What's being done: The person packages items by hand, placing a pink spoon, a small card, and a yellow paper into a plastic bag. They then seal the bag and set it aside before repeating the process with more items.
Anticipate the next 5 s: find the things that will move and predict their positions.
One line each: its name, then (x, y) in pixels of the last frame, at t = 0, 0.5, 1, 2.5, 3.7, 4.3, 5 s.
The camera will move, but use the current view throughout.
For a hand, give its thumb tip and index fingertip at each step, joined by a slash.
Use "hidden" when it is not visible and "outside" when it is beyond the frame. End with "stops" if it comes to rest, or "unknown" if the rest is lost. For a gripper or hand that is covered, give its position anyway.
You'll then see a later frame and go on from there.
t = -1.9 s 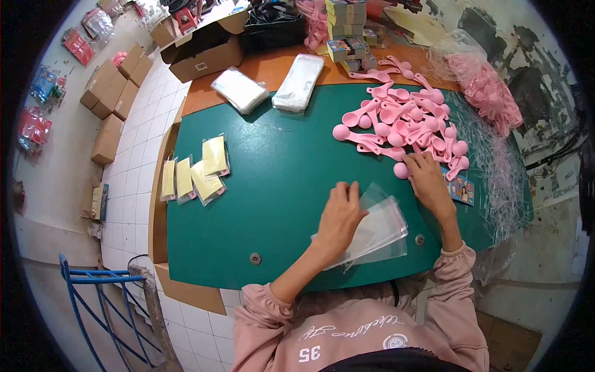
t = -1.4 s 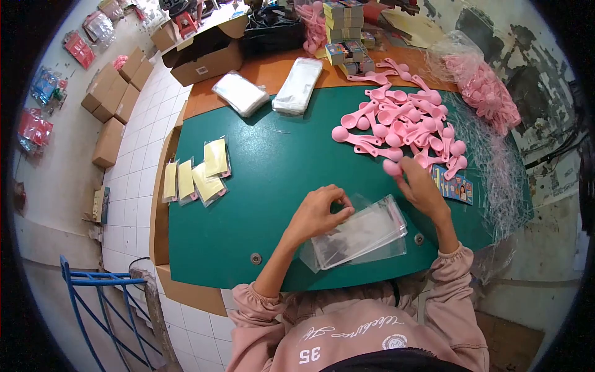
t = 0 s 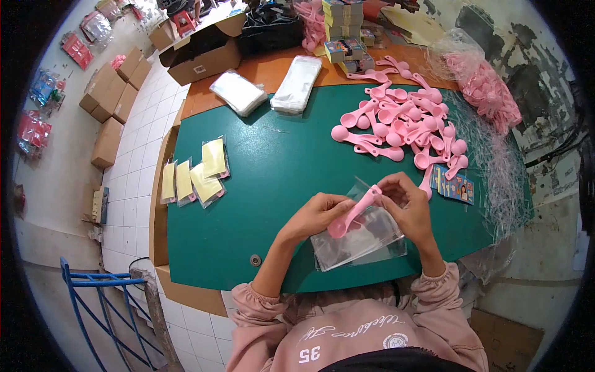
pink plastic spoon: (353, 213) (327, 224) (326, 226) (355, 224) (349, 230) stops
clear plastic bag: (351, 212) (339, 209) (339, 213) (362, 219) (331, 216) (331, 214) (336, 216)
picture card with yellow back: (459, 188) (458, 188) (455, 188) (360, 215) (329, 206) (330, 204) (334, 206)
left hand: (352, 203)/(359, 211) (346, 191)/(356, 202) (349, 197)/(359, 207) (330, 229)/(336, 206) (328, 263)/(319, 239) (328, 256)/(335, 250) (329, 259)/(338, 258)
right hand: (379, 194)/(378, 187) (468, 187)/(476, 182) (470, 185)/(478, 180) (383, 217)/(386, 209) (341, 272)/(343, 262) (445, 211)/(448, 203) (361, 255)/(359, 239)

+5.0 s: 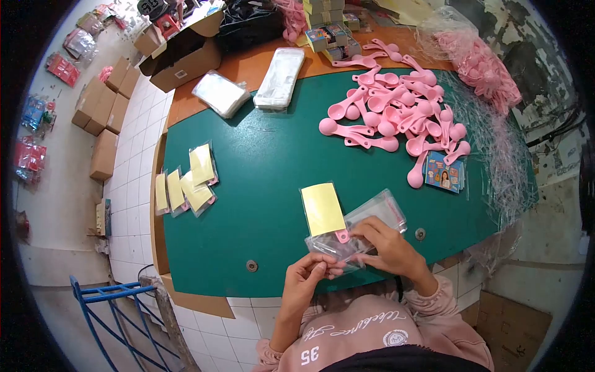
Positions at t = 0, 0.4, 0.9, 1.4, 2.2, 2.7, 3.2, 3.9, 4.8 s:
pink plastic spoon: (342, 235) (344, 252) (343, 252) (343, 254) (192, 183) (180, 171) stops
clear plastic bag: (325, 219) (327, 233) (322, 232) (322, 232) (175, 176) (169, 168) stops
picture card with yellow back: (323, 208) (325, 224) (321, 226) (321, 226) (172, 172) (167, 166) stops
pink plastic spoon: hidden hidden hidden hidden hidden (357, 141) (394, 176) (375, 192) (321, 228)
clear plastic bag: hidden hidden hidden hidden (353, 232) (364, 227) (346, 224) (348, 214) (337, 205)
left hand: (323, 262)/(332, 260) (327, 270)/(322, 256) (323, 264)/(318, 262) (320, 260)/(313, 253) (171, 200)/(161, 188) (364, 215)/(359, 202) (350, 207)/(347, 201) (352, 202)/(355, 188) (335, 187)/(351, 192)
right hand: (356, 256)/(353, 240) (351, 265)/(353, 254) (344, 252)/(353, 250) (345, 251)/(345, 233) (503, 121)/(498, 111) (360, 142)/(358, 131) (415, 163)/(415, 153) (402, 173)/(403, 159) (454, 176)/(463, 164)

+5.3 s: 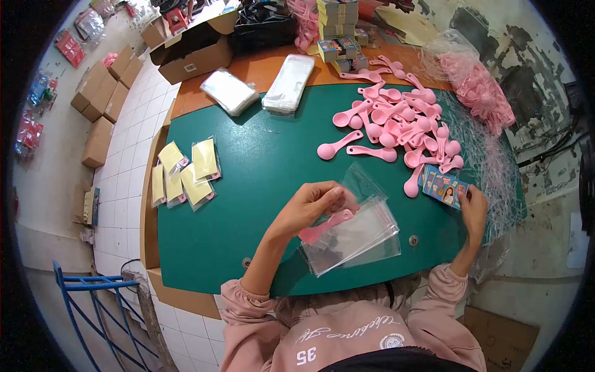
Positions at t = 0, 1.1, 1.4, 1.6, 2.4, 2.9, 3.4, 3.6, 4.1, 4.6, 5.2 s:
pink plastic spoon: (325, 227) (345, 239) (349, 243) (348, 223) (338, 242) (335, 245) (332, 248) (334, 251) (334, 251) (334, 249) (335, 254)
clear plastic bag: (340, 209) (352, 232) (355, 233) (359, 220) (319, 228) (318, 230) (318, 235) (319, 238) (319, 239) (319, 233) (318, 233)
picture card with yellow back: (445, 190) (374, 222) (367, 222) (353, 214) (315, 219) (316, 221) (317, 223) stops
left hand: (340, 188)/(351, 200) (364, 216)/(369, 209) (348, 232)/(352, 198) (324, 232)/(326, 205) (313, 272)/(303, 245) (312, 269)/(297, 240) (306, 269)/(318, 261) (310, 273)/(324, 269) (312, 272)/(324, 268) (307, 276)/(312, 260) (311, 259)/(305, 255)
right hand: (460, 194)/(464, 186) (388, 223)/(394, 211) (370, 232)/(377, 220) (373, 219)/(377, 212) (333, 283)/(334, 270) (328, 287)/(324, 278) (499, 148)/(501, 145) (490, 169)/(494, 158) (506, 171)/(507, 164) (340, 262)/(339, 251) (340, 248)/(344, 244)

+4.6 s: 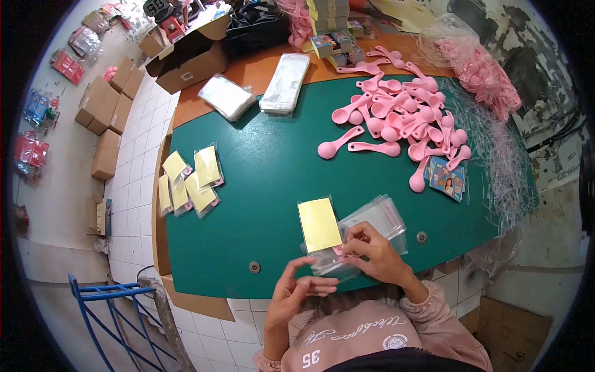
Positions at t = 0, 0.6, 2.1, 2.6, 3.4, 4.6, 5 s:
pink plastic spoon: (338, 249) (341, 254) (223, 224) stops
clear plastic bag: (323, 234) (322, 234) (210, 205) stops
picture card with yellow back: (319, 224) (320, 228) (209, 202) stops
pink plastic spoon: (419, 175) (419, 175) (377, 156) (371, 177) (372, 175) (314, 231) (309, 229)
clear plastic bag: hidden hidden (333, 220) (329, 223) (326, 213) (327, 223) (320, 219)
left hand: (311, 278)/(316, 262) (316, 261)/(309, 257) (346, 214)/(348, 190) (343, 201)/(340, 183) (329, 184)/(324, 165) (332, 178)/(345, 174) (319, 178)/(316, 166)
right hand: (345, 263)/(342, 252) (344, 249)/(348, 245) (378, 173)/(376, 158) (384, 167)/(379, 155) (383, 166)/(383, 155) (359, 214)/(337, 213) (459, 182)/(467, 172)

